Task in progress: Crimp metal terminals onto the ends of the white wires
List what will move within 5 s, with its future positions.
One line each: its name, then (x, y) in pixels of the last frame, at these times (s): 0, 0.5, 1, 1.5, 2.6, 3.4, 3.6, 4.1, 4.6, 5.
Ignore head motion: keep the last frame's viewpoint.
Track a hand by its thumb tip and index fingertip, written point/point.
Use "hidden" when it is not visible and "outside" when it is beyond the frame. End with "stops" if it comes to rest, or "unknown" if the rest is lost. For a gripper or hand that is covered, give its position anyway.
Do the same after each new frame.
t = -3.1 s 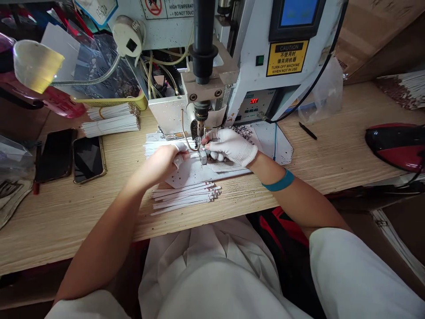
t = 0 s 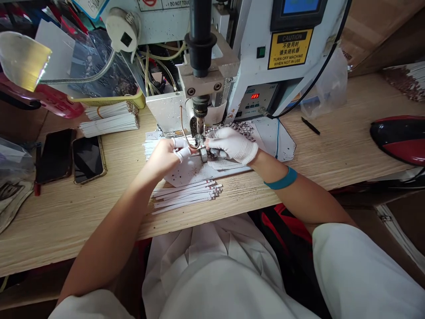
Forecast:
small bunch of white wires: hidden hidden hidden hidden hidden (176, 153) (172, 167) (184, 178) (200, 212) (207, 223)
left hand: (198, 152)/(193, 154) (195, 153)/(192, 153) (196, 154)/(191, 155) (197, 152)/(195, 154) (187, 156)/(187, 157) (180, 155)/(178, 158) (175, 150)/(169, 157) (192, 184)/(187, 187) (198, 192)/(195, 193) (201, 199)/(201, 196)
right hand: (205, 143)/(209, 147) (204, 145)/(208, 147) (204, 146)/(208, 147) (203, 146)/(209, 146) (217, 141)/(216, 141) (218, 137)/(217, 138) (218, 137)/(218, 139) (189, 181)/(190, 175) (199, 209)/(206, 193) (198, 207)/(201, 193)

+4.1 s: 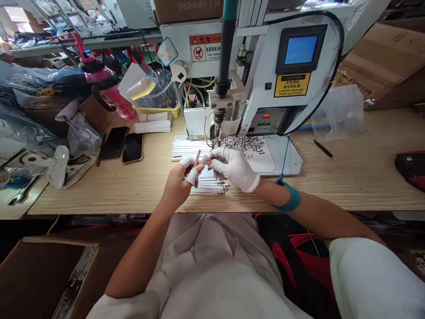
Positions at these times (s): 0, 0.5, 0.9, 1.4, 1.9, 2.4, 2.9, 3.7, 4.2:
small bunch of white wires: (201, 163) (209, 186) (212, 195) (218, 199) (215, 204) (213, 206) (209, 229) (197, 195) (196, 191)
left hand: (206, 166)/(202, 170) (210, 170)/(207, 174) (211, 175)/(211, 177) (208, 172)/(213, 170) (210, 182)/(211, 185) (197, 183)/(202, 189) (197, 216)/(192, 197) (188, 165)/(190, 155) (195, 155)/(194, 153)
right hand: (205, 162)/(206, 162) (209, 178)/(215, 173) (208, 177)/(211, 173) (207, 168)/(207, 168) (211, 180)/(210, 180) (212, 184)/(212, 186) (222, 204)/(222, 205) (220, 196)/(216, 198) (220, 192)/(216, 195)

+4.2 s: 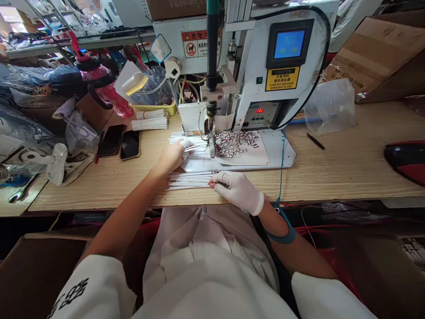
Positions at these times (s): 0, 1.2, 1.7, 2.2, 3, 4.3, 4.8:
small bunch of white wires: (193, 149) (168, 167) (197, 169) hidden hidden hidden hidden
left hand: (190, 150)/(190, 148) (183, 166)/(184, 169) (185, 174)/(191, 163) (189, 149)/(182, 135) (193, 151)/(195, 150) (208, 141)/(206, 147) (207, 145)/(202, 149)
right hand: (214, 184)/(210, 186) (200, 166)/(200, 169) (199, 173)/(200, 167) (241, 152)/(238, 150) (230, 141)/(224, 141) (213, 140)/(215, 137) (214, 141)/(217, 137)

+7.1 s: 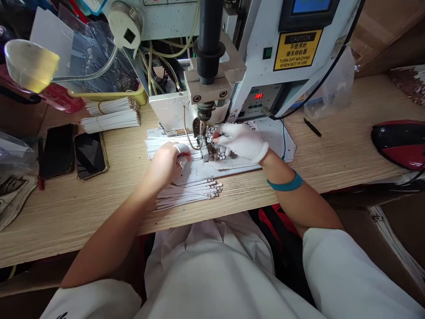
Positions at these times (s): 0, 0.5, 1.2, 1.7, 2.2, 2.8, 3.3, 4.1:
white wire: (185, 153) (187, 151) (189, 149) (190, 149) (191, 148) (194, 187) hidden hidden
small metal terminal: (214, 139) (207, 141) (203, 143) (203, 144) (204, 143) hidden hidden hidden
small metal terminal: hidden hidden hidden hidden hidden hidden (214, 141) (205, 143)
left hand: (186, 156)/(189, 157) (194, 155)/(189, 157) (198, 153)/(193, 153) (197, 150)/(193, 153) (199, 150)/(193, 153) (191, 193)/(196, 191) (184, 157)/(189, 158) (193, 154)/(190, 155)
right hand: (215, 140)/(214, 140) (206, 144)/(211, 141) (205, 146)/(207, 141) (205, 146)/(208, 141) (205, 146)/(208, 140) (214, 144)/(209, 144) (214, 141)/(214, 142) (207, 146)/(208, 141)

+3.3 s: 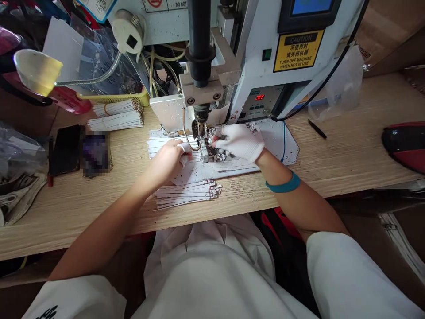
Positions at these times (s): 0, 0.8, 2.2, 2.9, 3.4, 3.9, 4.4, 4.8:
small metal terminal: (213, 143) (204, 145) (205, 144) (205, 144) hidden hidden hidden hidden
small metal terminal: hidden hidden hidden hidden (217, 154) (208, 144) (204, 143) (204, 145)
left hand: (184, 157)/(189, 159) (192, 155)/(189, 156) (198, 152)/(193, 155) (197, 153)/(192, 154) (191, 165)/(191, 162) (188, 156)/(191, 158) (197, 153)/(193, 154) (195, 155)/(193, 155)
right hand: (214, 143)/(214, 144) (206, 147)/(207, 142) (206, 147)/(206, 141) (208, 145)/(209, 138) (220, 152)/(218, 155) (209, 146)/(210, 143) (206, 146)/(207, 139) (205, 147)/(207, 141)

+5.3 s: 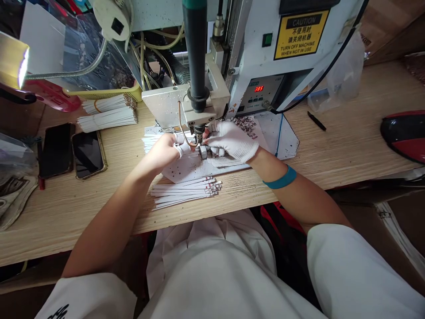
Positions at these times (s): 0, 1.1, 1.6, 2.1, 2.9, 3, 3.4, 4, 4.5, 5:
white wire: (189, 145) (182, 196) (190, 182) hidden hidden hidden hidden hidden hidden hidden
white wire: hidden hidden hidden (186, 149) (188, 147) (188, 147) (188, 144) (189, 145) (188, 145) (183, 161)
small metal terminal: (201, 141) (201, 206) hidden hidden hidden hidden hidden hidden hidden hidden
small metal terminal: hidden hidden (209, 151) (210, 137) (202, 140) (202, 140) (201, 140) (201, 140) (201, 140) hidden
left hand: (191, 151)/(192, 151) (187, 156)/(186, 156) (177, 180)/(184, 186) (188, 156)/(186, 156) (193, 149)/(187, 157) (191, 149)/(186, 157) (196, 148)/(192, 153) (195, 148)/(189, 153) (195, 148)/(189, 154) (187, 166)/(186, 164)
right hand: (202, 142)/(205, 137) (219, 152)/(216, 151) (213, 147)/(210, 151) (210, 139)/(212, 139) (203, 142)/(205, 138) (204, 142)/(205, 137) (203, 143)/(206, 137) (203, 143)/(206, 137) (202, 143)/(206, 136) (218, 146)/(213, 147)

